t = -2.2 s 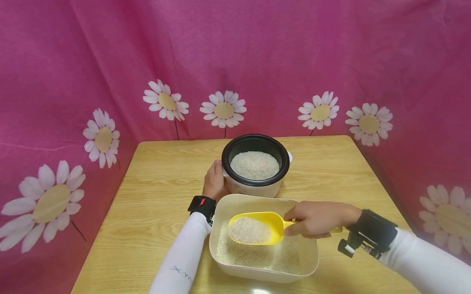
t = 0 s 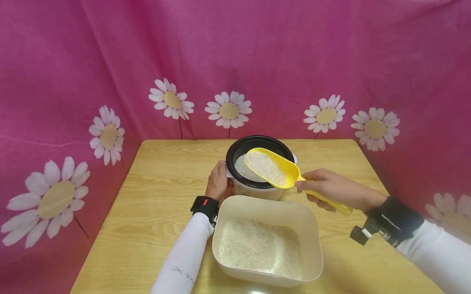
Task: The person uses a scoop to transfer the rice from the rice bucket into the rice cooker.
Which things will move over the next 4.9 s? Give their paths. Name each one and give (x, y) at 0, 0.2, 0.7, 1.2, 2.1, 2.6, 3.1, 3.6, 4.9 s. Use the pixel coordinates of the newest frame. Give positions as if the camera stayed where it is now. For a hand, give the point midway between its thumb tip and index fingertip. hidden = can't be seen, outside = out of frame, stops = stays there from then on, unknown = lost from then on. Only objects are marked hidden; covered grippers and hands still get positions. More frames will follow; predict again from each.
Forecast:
yellow plastic scoop: (281, 171) (281, 166) (284, 156) (283, 152) (281, 146) (284, 143) (287, 140) (285, 139) (280, 151)
right hand: (296, 188) (297, 184) (297, 173) (293, 167) (291, 161) (294, 159) (298, 154) (299, 155) (298, 165)

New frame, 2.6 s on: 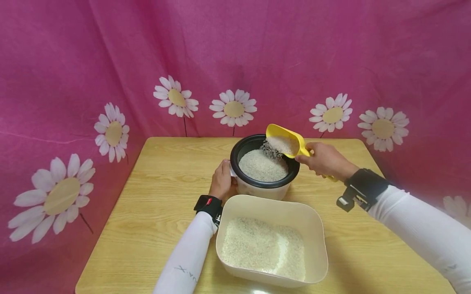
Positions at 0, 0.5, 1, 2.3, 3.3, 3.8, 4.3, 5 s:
yellow plastic scoop: (290, 143) (292, 139) (291, 139) (285, 151) (337, 156) (342, 183) (336, 194) (330, 200)
right hand: (300, 159) (304, 154) (305, 155) (303, 165) (340, 176) (345, 201) (345, 209) (342, 212)

